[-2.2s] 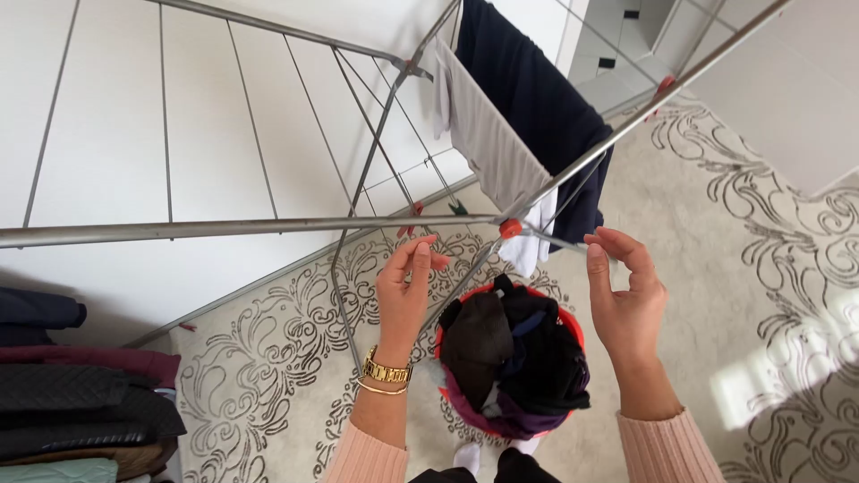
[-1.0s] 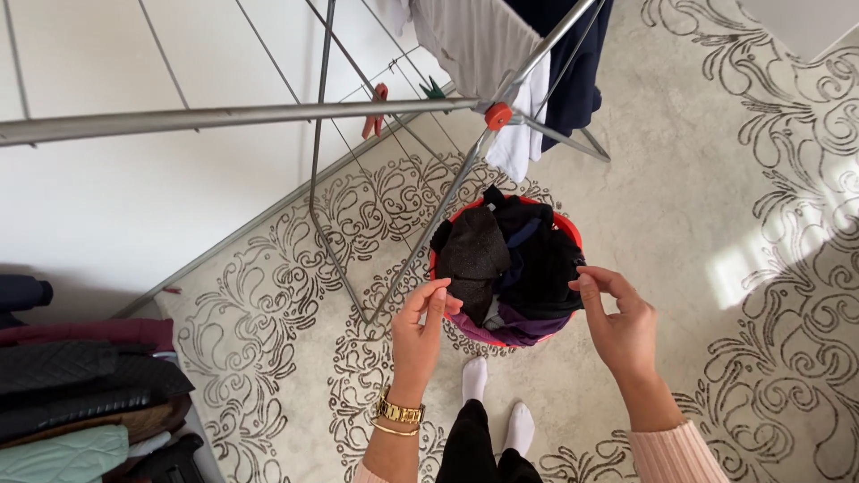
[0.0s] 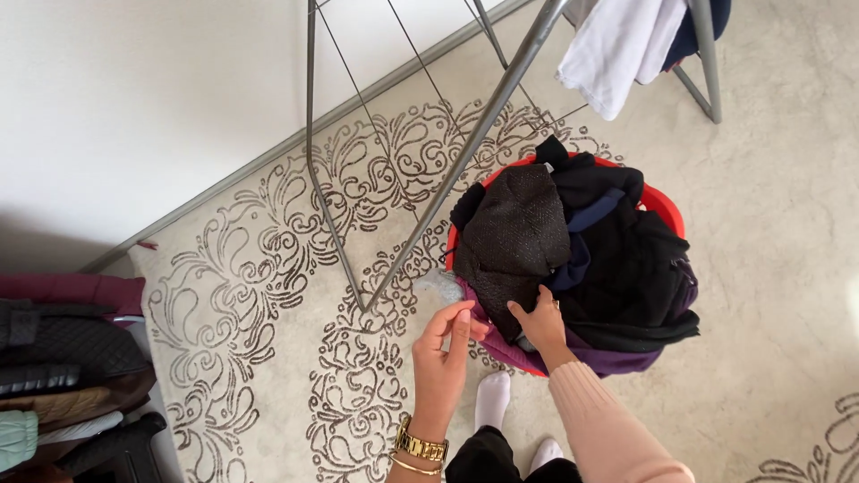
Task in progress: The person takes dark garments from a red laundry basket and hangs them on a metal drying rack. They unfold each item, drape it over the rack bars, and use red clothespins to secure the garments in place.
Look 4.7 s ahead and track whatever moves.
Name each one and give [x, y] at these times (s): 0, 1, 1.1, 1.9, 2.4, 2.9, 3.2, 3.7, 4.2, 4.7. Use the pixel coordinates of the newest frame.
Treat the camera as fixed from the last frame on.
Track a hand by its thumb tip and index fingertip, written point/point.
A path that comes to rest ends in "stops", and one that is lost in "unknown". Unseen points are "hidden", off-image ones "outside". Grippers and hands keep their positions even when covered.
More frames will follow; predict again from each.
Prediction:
dark brown knit sweater: [514, 239] [542, 217] [549, 199] outside hidden hidden hidden hidden hidden hidden
left hand: [467, 317]/[475, 304] [481, 331]/[473, 302] [493, 321]/[475, 288] [565, 279]/[581, 236] [726, 167]/[748, 178] unknown
right hand: [510, 303]/[544, 285] [560, 267]/[557, 270] [575, 248]/[579, 263] outside outside/[840, 372] [738, 312]/[846, 226] [754, 235]/[737, 249] unknown

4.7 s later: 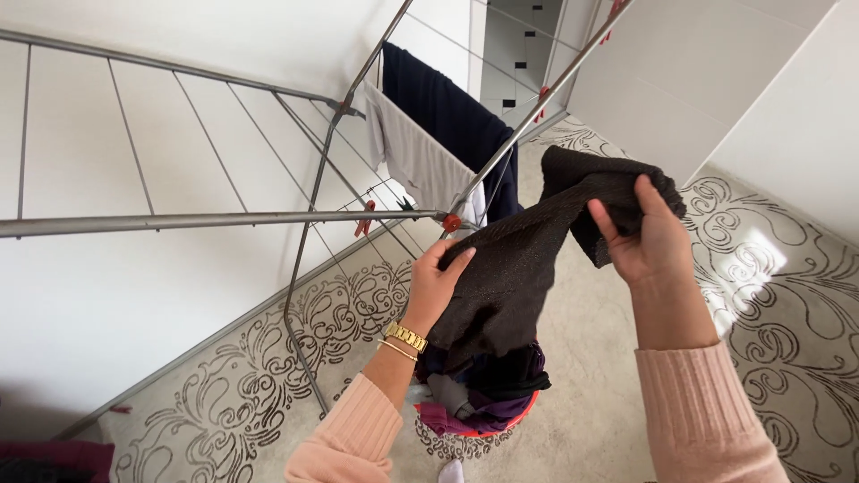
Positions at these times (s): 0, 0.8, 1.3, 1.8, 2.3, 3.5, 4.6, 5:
dark brown knit sweater: [517, 268] [546, 315] [570, 307] [571, 320] [555, 345] [486, 298] [550, 311] [547, 318]
left hand: [472, 252]/[469, 249] [597, 165]/[610, 155] [612, 154]/[635, 142] [634, 179]/[647, 157] [630, 186]/[619, 180] [457, 69]/[455, 82] [400, 211]/[406, 205] [414, 185]/[417, 178]
right hand: [648, 173]/[633, 185] [683, 188]/[649, 192] [595, 230]/[677, 172] [631, 188]/[655, 173] [628, 204]/[624, 188] [585, 305]/[582, 284] [730, 218]/[718, 234] [734, 254]/[727, 263]

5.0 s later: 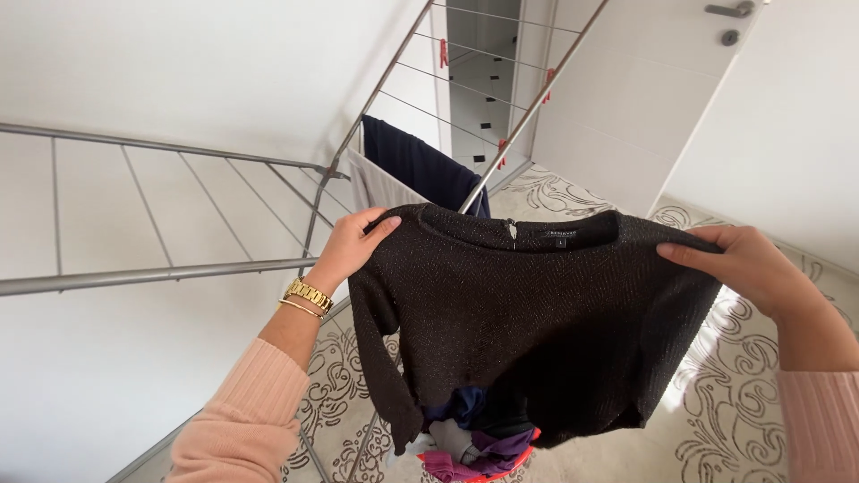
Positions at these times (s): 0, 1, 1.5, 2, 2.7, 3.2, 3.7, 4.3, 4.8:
dark brown knit sweater: [523, 322] [627, 302] [766, 74] [628, 310] [617, 295] [633, 238] [613, 256] [632, 245] [629, 260]
left hand: [399, 221]/[401, 217] [521, 197]/[505, 208] outside [544, 229]/[530, 237] [574, 185]/[575, 186] [608, 104]/[608, 109] [650, 99]/[638, 109] [702, 114]/[695, 83] [713, 162]/[696, 126]
right hand: [661, 249]/[660, 259] [785, 248]/[819, 279] outside [768, 308]/[767, 309] [781, 249]/[768, 250] [784, 155]/[775, 152] [728, 118]/[724, 121] [715, 106]/[709, 105] [705, 124]/[700, 107]

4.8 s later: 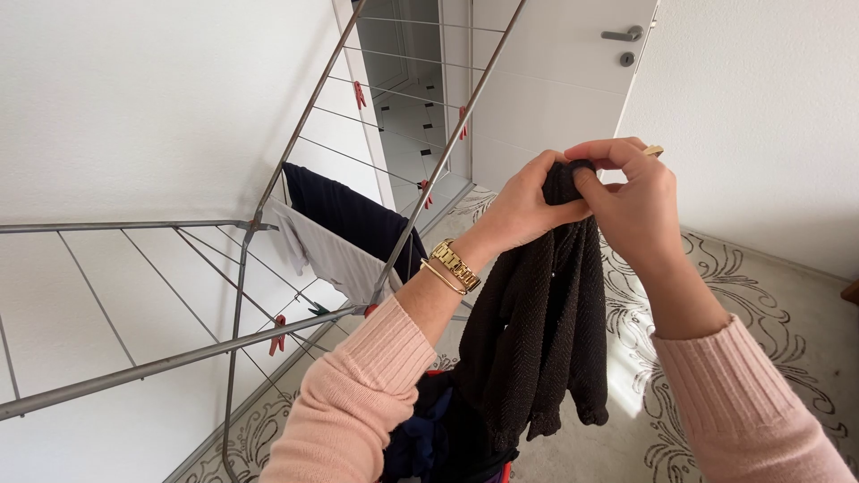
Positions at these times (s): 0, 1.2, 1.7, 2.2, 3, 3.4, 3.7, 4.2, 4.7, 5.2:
dark brown knit sweater: [534, 315] [560, 173] [582, 127] [485, 101] [356, 30] [327, 72] [336, 127] [362, 132] [361, 131] [365, 121]
left hand: [595, 210]/[578, 171] outside outside outside outside outside [227, 41]/[219, 48] [300, 56]/[288, 60] [328, 45]/[318, 48] [322, 40]/[313, 44]
right hand: [582, 172]/[574, 157] [515, 280]/[607, 233] [497, 233]/[587, 221] [482, 194]/[500, 183] [407, 59]/[405, 56] [394, 113]/[377, 89] [384, 145]/[367, 140] [402, 168]/[411, 162] [408, 201]/[387, 195] [414, 149]/[413, 162]

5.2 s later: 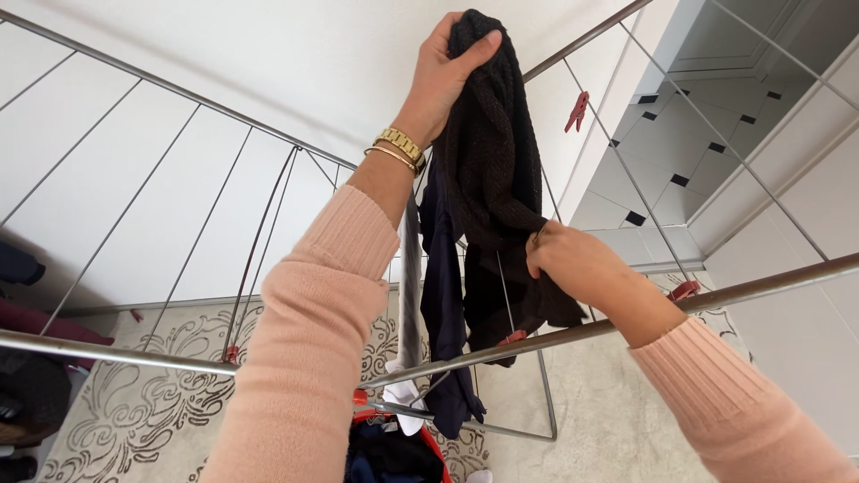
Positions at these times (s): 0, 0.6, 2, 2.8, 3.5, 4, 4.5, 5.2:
dark brown knit sweater: [497, 195] [514, 236] [554, 223] [568, 194] [475, 164] [435, 206] [444, 224] [461, 220]
left hand: [498, 37]/[485, 35] [582, 172]/[581, 142] [495, 56]/[513, 49] [492, 20]/[509, 17] [396, 24]/[416, 17] [357, 98]/[367, 100] [371, 135]/[375, 131] [458, 135]/[462, 138]
right hand: [558, 265]/[541, 281] [561, 188]/[593, 158] [643, 209]/[661, 206] [706, 149]/[716, 147] [512, 191]/[517, 183] [421, 271]/[420, 272] [430, 290]/[435, 286] [485, 301]/[475, 296]

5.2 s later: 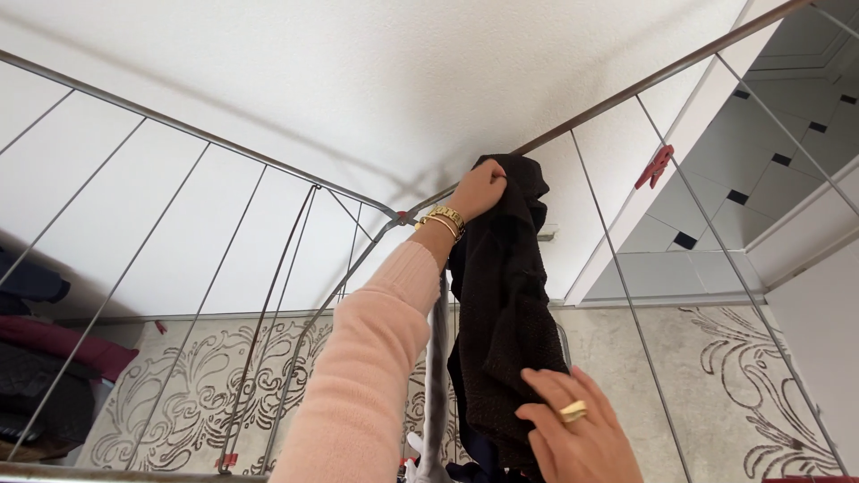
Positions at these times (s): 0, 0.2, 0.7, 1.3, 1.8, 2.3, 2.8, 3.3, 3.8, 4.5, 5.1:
dark brown knit sweater: [503, 295] [505, 301] [514, 304] [515, 322] [531, 316] [524, 306] [534, 306] [521, 285] [526, 300] [577, 396] [563, 376]
left hand: [499, 179]/[503, 182] [503, 207]/[497, 211] [499, 238]/[509, 234] [542, 276]/[532, 252] [515, 312]/[508, 293] [503, 231]/[499, 194] [525, 266]/[535, 241] [536, 383]/[516, 356] [524, 411]/[530, 410] [570, 480]/[552, 429] [566, 480]/[542, 433]
right hand: [536, 425]/[524, 418] [527, 436]/[517, 420] [507, 431]/[519, 408] [509, 433]/[518, 403] [542, 431]/[546, 393] [518, 443]/[510, 407] [511, 447]/[519, 417] [553, 417]/[558, 372] [570, 440]/[561, 395] outside [569, 474]/[576, 426]

